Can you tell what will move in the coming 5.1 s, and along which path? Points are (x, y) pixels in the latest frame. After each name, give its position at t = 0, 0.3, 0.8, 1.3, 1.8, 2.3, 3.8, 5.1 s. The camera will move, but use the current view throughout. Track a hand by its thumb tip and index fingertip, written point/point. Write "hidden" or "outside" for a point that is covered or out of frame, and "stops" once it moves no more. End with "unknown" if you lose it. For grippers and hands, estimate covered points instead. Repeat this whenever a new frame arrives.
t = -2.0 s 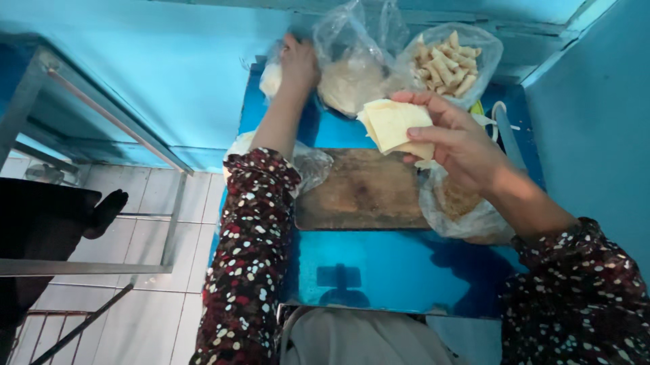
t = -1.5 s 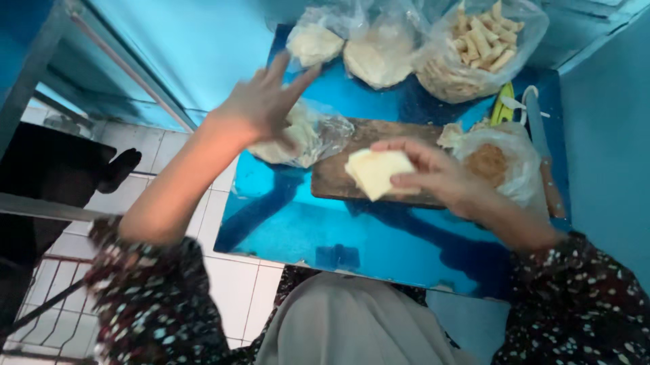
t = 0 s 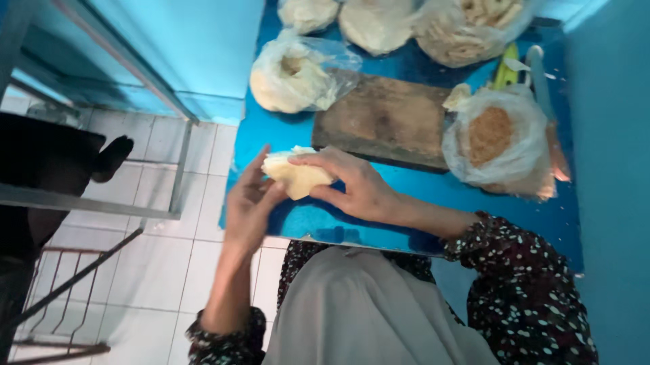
thick stack of pastry wrappers: (298, 172) (300, 176) (276, 185) (268, 163) (277, 150) (284, 152) (272, 178) (272, 178)
left hand: (284, 183)/(264, 147) (291, 178)/(287, 146) (293, 191)/(273, 140) (269, 180)/(264, 130) (281, 164)/(285, 135) (281, 174)/(285, 143) (349, 182)/(321, 141) (350, 162)/(381, 168)
right hand: (318, 189)/(302, 158) (329, 185)/(314, 145) (369, 134)/(360, 101) (378, 145)/(369, 124) (434, 199)/(425, 183) (472, 223)/(467, 212) (462, 93)/(465, 96) (407, 189)/(395, 176)

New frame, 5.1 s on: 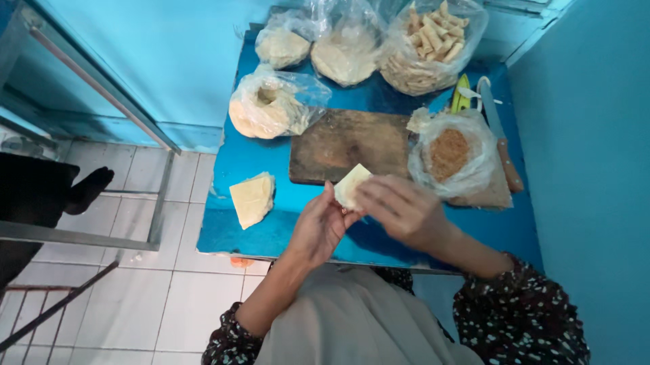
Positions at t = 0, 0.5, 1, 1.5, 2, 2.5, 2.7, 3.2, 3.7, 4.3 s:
thin stack of pastry wrappers: (352, 187) (351, 187) (350, 188) (396, 154) (422, 136) (371, 153) stops
plastic bag of brown filling: (452, 155) (452, 155) (452, 155) (452, 155) (452, 155) (452, 155) (452, 155) (470, 157) (498, 155) (474, 155)
left hand: (326, 183)/(355, 187) (336, 195)/(355, 185) (337, 198)/(355, 196) (309, 204)/(306, 175) (301, 210)/(302, 182) (337, 222)/(342, 202) (333, 220)/(337, 202) (437, 171)/(420, 163) (471, 128)/(473, 133) (438, 163)/(442, 148)
right hand: (379, 205)/(367, 192) (361, 206)/(358, 197) (359, 210)/(359, 197) (399, 159)/(406, 152) (432, 134)/(431, 130) (377, 157)/(383, 140) (463, 140)/(479, 116) (506, 158)/(528, 127) (534, 159)/(562, 136) (492, 172)/(499, 139)

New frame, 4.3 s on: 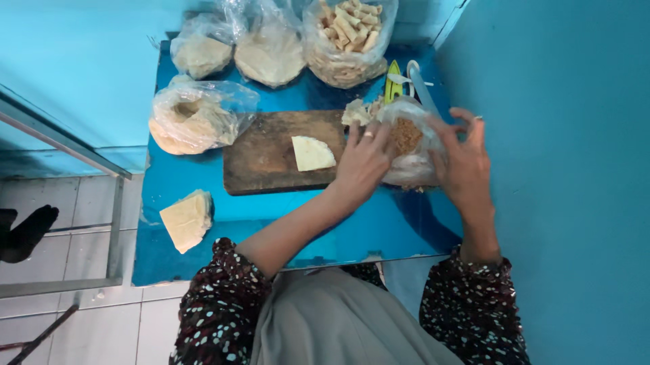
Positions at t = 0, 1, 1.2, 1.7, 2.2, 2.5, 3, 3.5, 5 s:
thin stack of pastry wrappers: (312, 153) (312, 153) (312, 153) (312, 146) (312, 139) (308, 128) (306, 132) (318, 137) (302, 133)
left hand: (383, 152)/(385, 136) (384, 150)/(394, 130) (378, 166)/(386, 152) (333, 137)/(339, 113) (254, 172)/(250, 156) (305, 146)/(303, 125) (289, 136)/(305, 130) (276, 131)/(307, 125) (290, 146)/(303, 141)
right hand: (433, 154)/(433, 121) (414, 124)/(413, 112) (415, 175)/(412, 163) (372, 153)/(370, 142) (321, 135)/(311, 117) (325, 123)/(316, 101) (334, 118)/(329, 101) (323, 119)/(318, 109) (317, 139)/(314, 129)

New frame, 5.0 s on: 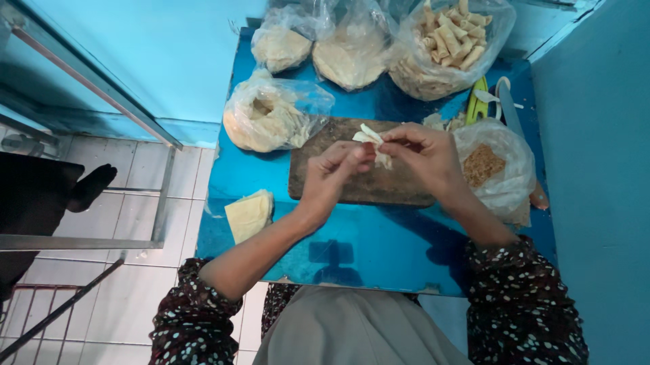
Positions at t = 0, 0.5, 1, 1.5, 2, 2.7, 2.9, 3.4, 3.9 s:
thin stack of pastry wrappers: (373, 144) (364, 150) (361, 152) (365, 148) (367, 147) (354, 142) (358, 144) (363, 149) (369, 144)
left hand: (357, 154)/(368, 150) (357, 155)/(362, 156) (359, 156)/(361, 154) (355, 151)/(361, 149) (356, 152)/(357, 147) (353, 148)/(355, 140) (357, 152)/(358, 141) (358, 153)/(361, 151) (352, 153)/(354, 148)
right hand: (383, 149)/(381, 138) (373, 156)/(373, 146) (382, 148)/(380, 145) (384, 147)/(379, 142) (390, 138)/(385, 134) (372, 165)/(366, 142) (374, 157)/(369, 145) (380, 149)/(379, 143) (384, 141)/(388, 134)

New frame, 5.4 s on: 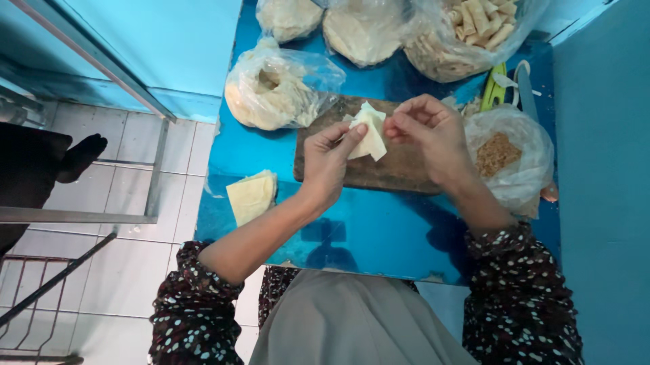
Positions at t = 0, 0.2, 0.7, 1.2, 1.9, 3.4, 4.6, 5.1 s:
thin stack of pastry wrappers: (366, 133) (369, 132) (356, 122) (325, 95) (324, 89) (332, 91) (332, 93) (345, 100)
single thin pastry wrapper: hidden hidden (408, 116) (384, 119) (348, 156) (361, 155) stops
left hand: (361, 129)/(368, 127) (363, 130)/(372, 130) (345, 117)/(358, 116) (306, 93)/(318, 89) (305, 87)/(316, 82) (316, 84)/(328, 82) (318, 86)/(329, 85) (325, 91)/(341, 87)
right hand: (392, 118)/(396, 110) (383, 136)/(393, 120) (430, 104)/(418, 93) (396, 121)/(397, 108) (385, 163)/(373, 157) (373, 140)/(376, 125) (366, 125)/(361, 114) (382, 110)/(388, 95)

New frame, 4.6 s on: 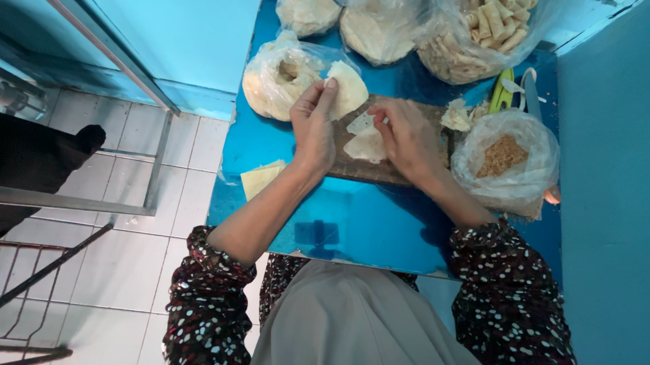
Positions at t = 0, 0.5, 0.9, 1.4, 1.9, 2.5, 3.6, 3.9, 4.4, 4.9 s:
thin stack of pastry wrappers: (345, 89) (356, 97) (376, 118) (381, 115) (380, 122) (372, 121) (381, 116) (377, 116) (327, 108) hidden
single thin pastry wrapper: hidden hidden hidden hidden hidden hidden hidden hidden (413, 125) (360, 158)
left hand: (331, 82)/(342, 81) (338, 87)/(354, 85) (360, 110)/(378, 107) (374, 121)/(384, 110) (376, 124)/(378, 116) (366, 116)/(370, 113) (373, 124)/(376, 114) (364, 114)/(367, 107) (311, 106)/(313, 96) (295, 155)/(292, 132)
right hand: (377, 123)/(373, 110) (393, 108)/(400, 94) (381, 117)/(392, 104) (393, 116)/(396, 109) (393, 126)/(395, 121) (395, 119)/(396, 119) (391, 122)/(389, 119) (408, 112)/(404, 108) (425, 125)/(427, 105) (378, 168)/(369, 150)

